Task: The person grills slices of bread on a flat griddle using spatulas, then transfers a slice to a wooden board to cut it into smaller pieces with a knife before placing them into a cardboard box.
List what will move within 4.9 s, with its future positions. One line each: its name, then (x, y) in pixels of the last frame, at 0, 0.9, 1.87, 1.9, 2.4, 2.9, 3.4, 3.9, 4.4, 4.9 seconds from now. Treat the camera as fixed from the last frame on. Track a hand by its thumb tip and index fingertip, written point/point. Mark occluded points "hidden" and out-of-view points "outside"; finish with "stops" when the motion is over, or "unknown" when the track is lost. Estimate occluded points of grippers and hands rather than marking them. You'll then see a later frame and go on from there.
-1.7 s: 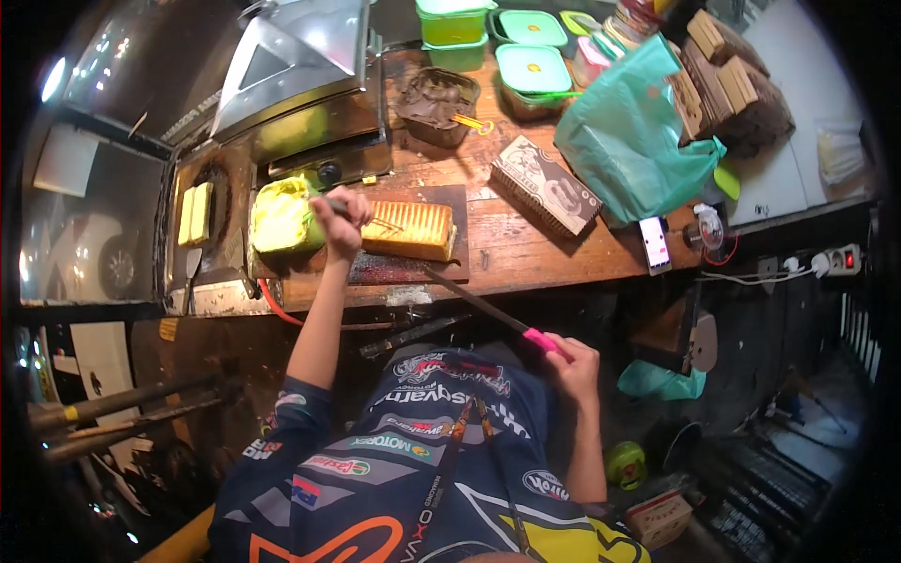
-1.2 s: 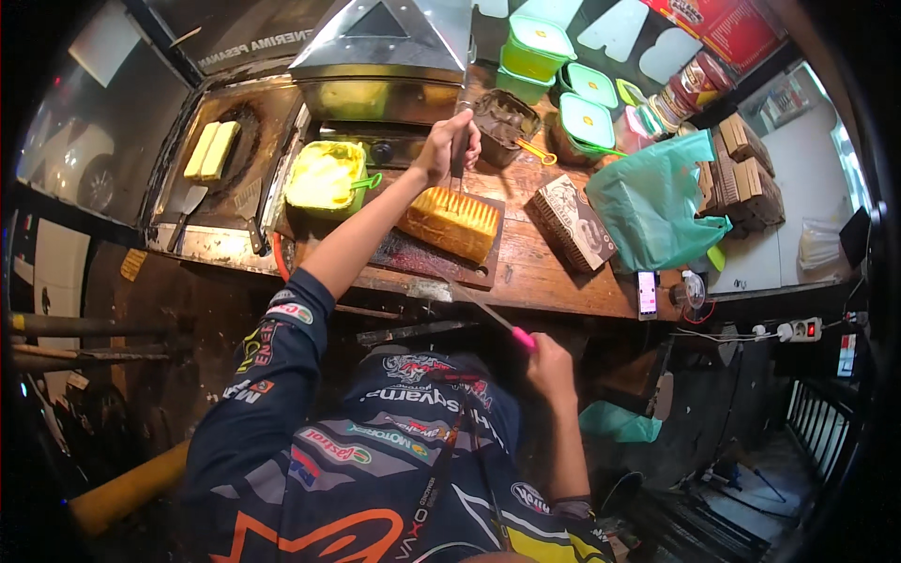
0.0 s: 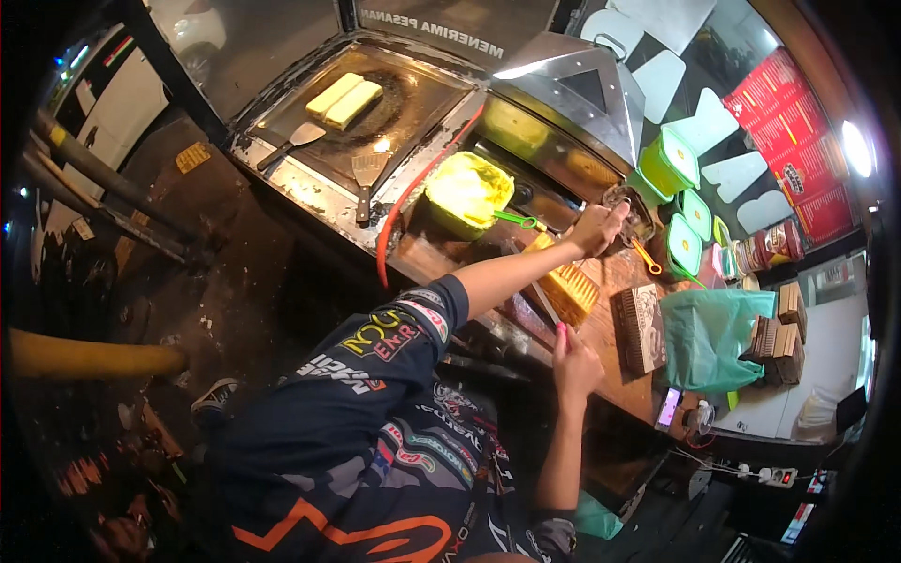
pink-handled long knife: (552, 318) (583, 350) (616, 355) (620, 360) (615, 367) (561, 367) (565, 356) (569, 339) (553, 360) (537, 397)
metal carving fork: (597, 236) (602, 242) (609, 266) (612, 266) (610, 273) (599, 285) (608, 267) (610, 280) stops
toasted bread loaf with grill marks: (563, 281) (555, 281) (552, 287) (554, 288) (553, 287) (543, 288) stops
left hand: (625, 206)/(607, 237) (631, 214)/(610, 240) (638, 253)/(609, 271) (638, 255)/(610, 272) (635, 267)/(606, 282) (622, 272)/(594, 289) (632, 243)/(611, 272) (635, 272)/(609, 287) (634, 266)/(609, 283) (630, 272)/(605, 289)
right hand: (565, 330)/(571, 329) (602, 380)/(606, 377) (634, 377)/(639, 375) (638, 381)/(642, 378) (625, 394)/(621, 396) (554, 400)/(555, 389) (553, 392)/(562, 381) (568, 360)/(567, 356) (549, 390)/(553, 380) (529, 437)/(540, 423)

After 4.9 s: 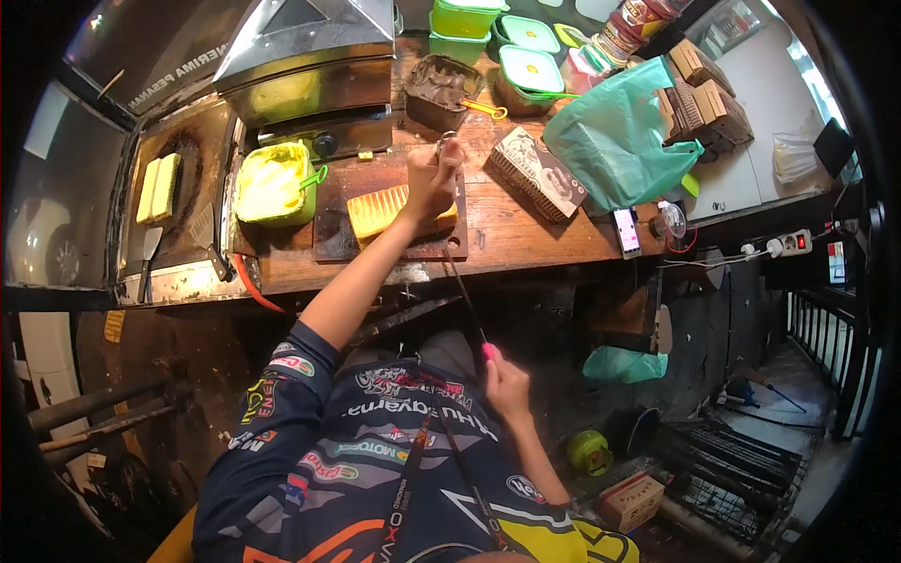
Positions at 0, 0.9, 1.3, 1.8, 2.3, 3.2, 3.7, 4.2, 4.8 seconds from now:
pink-handled long knife: (473, 314) (445, 280) (437, 256) (423, 249) (420, 233) (449, 271) (415, 261) (412, 259) (405, 246)
metal carving fork: (442, 169) (405, 161) (406, 159) (406, 168) (407, 167) (399, 173) (380, 170) (378, 184) (385, 179)
left hand: (455, 143)/(449, 174) (410, 127)/(416, 166) (405, 127)/(412, 167) (399, 129)/(409, 165) (407, 135)/(412, 164) (404, 140)/(416, 173) (378, 142)/(389, 175) (379, 156)/(392, 185) (385, 147)/(395, 184)
right hand: (492, 356)/(493, 338) (466, 326)/(467, 306) (451, 286)/(454, 282) (433, 280)/(436, 283) (426, 261)/(426, 247) (466, 323)/(469, 304) (426, 296)/(428, 283) (427, 291)/(427, 284) (414, 274)/(413, 258)

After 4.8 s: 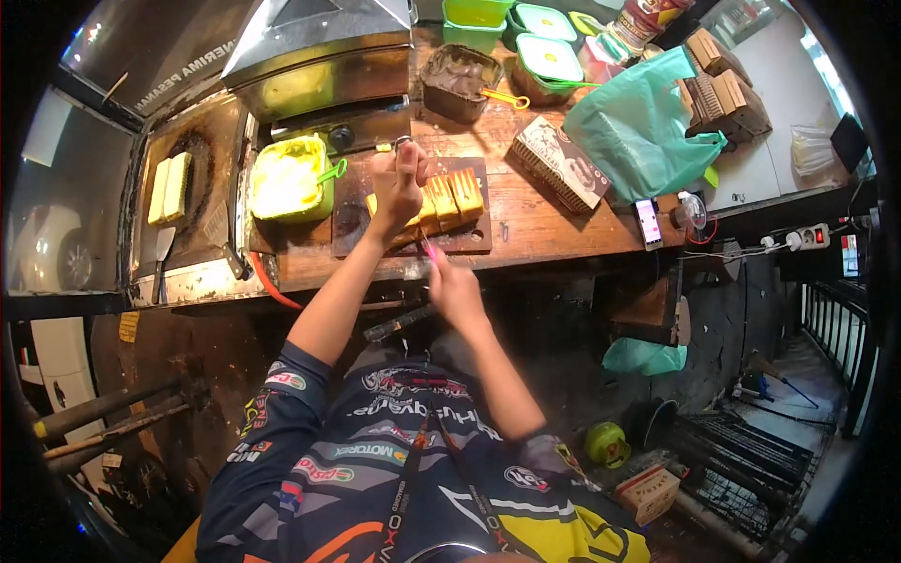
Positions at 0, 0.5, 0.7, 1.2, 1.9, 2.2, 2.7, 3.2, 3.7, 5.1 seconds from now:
pink-handled long knife: (425, 241) (434, 267) (466, 309) (455, 276) (411, 234) (418, 260) (408, 236) (428, 283) (488, 267) (474, 217)
metal carving fork: (405, 173) (409, 188) (413, 195) (352, 157) (386, 180) (377, 183) (377, 187) (371, 195) (375, 196) (343, 182)
left hand: (406, 141)/(416, 178) (418, 162)/(421, 191) (421, 170)/(420, 198) (331, 122)/(371, 158) (385, 150)/(399, 184) (373, 157)/(386, 187) (371, 156)/(391, 188) (366, 173)/(379, 194) (360, 166)/(387, 187) (323, 152)/(336, 165)
right hand: (435, 268)/(434, 253) (448, 295)/(448, 277) (490, 356)/(487, 338) (475, 328)/(475, 309) (420, 256)/(421, 255) (428, 288)/(428, 277) (416, 265)/(415, 249) (443, 319)/(444, 298) (501, 306)/(496, 297) (525, 207)/(524, 200)

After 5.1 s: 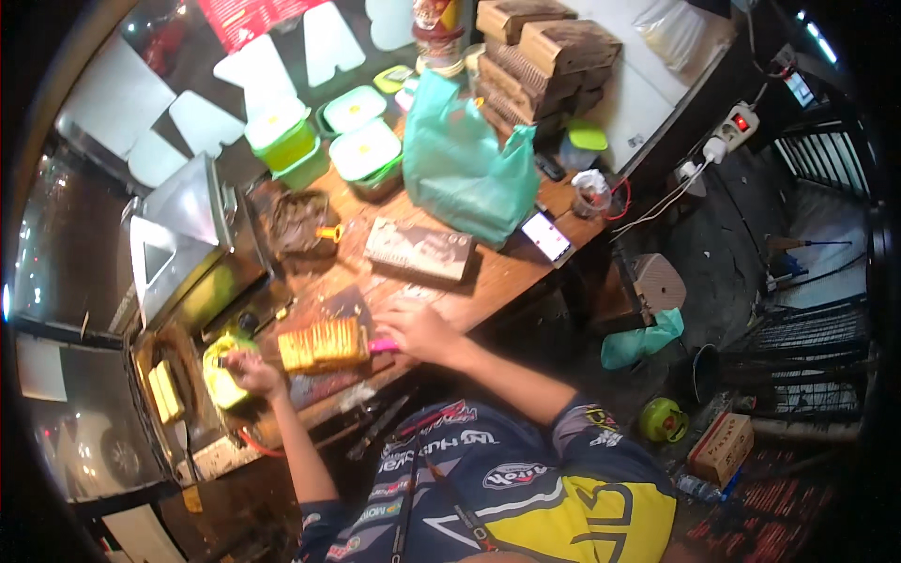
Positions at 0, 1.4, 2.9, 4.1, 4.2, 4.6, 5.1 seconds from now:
pink-handled long knife: (359, 348) (361, 350) (361, 350) (365, 350) (366, 350) (384, 337) (455, 247)
metal carving fork: (253, 369) (326, 321) (213, 347) (239, 365) (238, 364) (245, 349) (297, 236)
toasted bread loaf with grill marks: (322, 345) (322, 345) (322, 345) (321, 347) (321, 348) (341, 330) (410, 234)
printed cardboard box: (420, 252) (401, 227) (428, 231) (432, 225) stops
left hand: (227, 357)/(243, 357) (367, 305)/(319, 270) (184, 319)/(204, 306) (223, 343)/(233, 341) (222, 346)/(232, 344) (232, 328)/(243, 324) (292, 207)/(298, 213)
right hand: (383, 328)/(380, 322) (377, 157)/(360, 183) (438, 199)/(424, 181) (384, 332)/(405, 341) (374, 332)/(400, 347) (403, 326)/(427, 334) (482, 248)/(507, 261)

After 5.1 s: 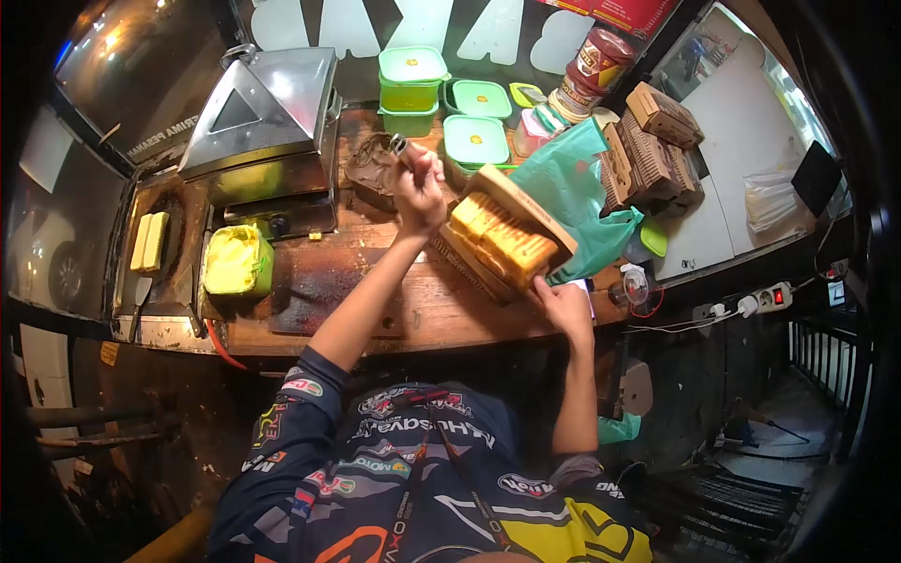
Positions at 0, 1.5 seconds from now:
pink-handled long knife: (521, 270) (414, 277)
metal carving fork: (425, 183) (354, 285)
left hand: (430, 155)/(429, 163) (396, 250)/(393, 245)
right hand: (538, 283)/(548, 304) (550, 262)/(561, 236)

